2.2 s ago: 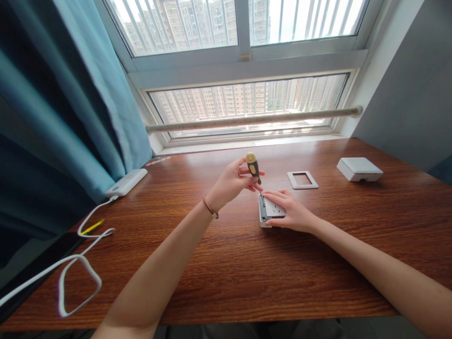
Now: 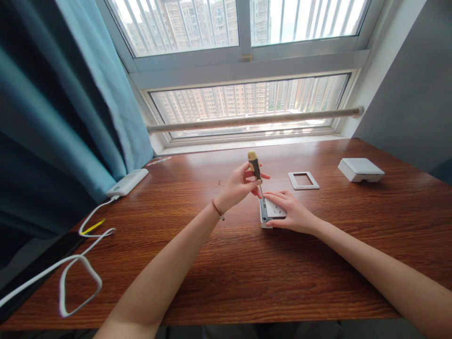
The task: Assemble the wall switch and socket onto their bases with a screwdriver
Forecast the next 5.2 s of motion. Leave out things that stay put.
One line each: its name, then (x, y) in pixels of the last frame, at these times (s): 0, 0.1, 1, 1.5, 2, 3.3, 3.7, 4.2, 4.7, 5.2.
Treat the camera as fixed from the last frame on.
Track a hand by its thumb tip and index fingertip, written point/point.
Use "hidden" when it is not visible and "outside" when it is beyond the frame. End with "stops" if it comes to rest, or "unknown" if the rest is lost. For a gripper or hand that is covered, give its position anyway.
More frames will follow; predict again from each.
yellow and black screwdriver: (256, 169) (258, 170) (219, 178) (219, 175) (267, 187) (262, 202) (262, 204) (263, 206) (263, 206) (265, 154)
small metal screw: (219, 182) (219, 182) hidden hidden (279, 194) hidden hidden hidden hidden hidden
left hand: (267, 182)/(263, 169) (269, 184)/(263, 176) (221, 182)/(215, 183) (221, 180)/(216, 181) (276, 192)/(272, 197) (266, 225)/(274, 195) (267, 222)/(274, 194) (269, 225)/(272, 196) (268, 220)/(268, 190) (280, 165)/(276, 159)
right hand: (269, 225)/(263, 195) (268, 225)/(263, 195) (294, 189)/(286, 177) (291, 188)/(286, 180) (283, 200)/(281, 191) (288, 205)/(288, 202) (293, 219)/(281, 194) (298, 226)/(280, 191) (301, 226)/(280, 190) (297, 226)/(279, 189)

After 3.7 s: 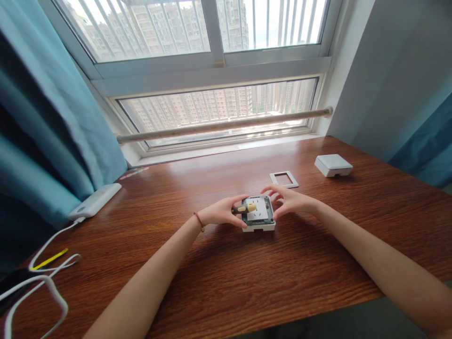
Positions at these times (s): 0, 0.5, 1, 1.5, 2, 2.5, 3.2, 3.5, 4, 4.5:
yellow and black screwdriver: (242, 209) (244, 211) (244, 211) (236, 161) (245, 174) (246, 174) (253, 175) (256, 175) (251, 176) (250, 178)
left hand: (247, 228)/(254, 198) (250, 230)/(253, 200) (248, 226)/(249, 194) (252, 171)/(248, 164) (259, 182)/(255, 177) (261, 183)/(256, 179) (269, 188)/(261, 175) (266, 186)/(263, 173) (265, 187)/(259, 170) (266, 187)/(257, 173)
right hand: (273, 221)/(262, 196) (278, 227)/(260, 194) (281, 227)/(260, 193) (277, 227)/(259, 192) stops

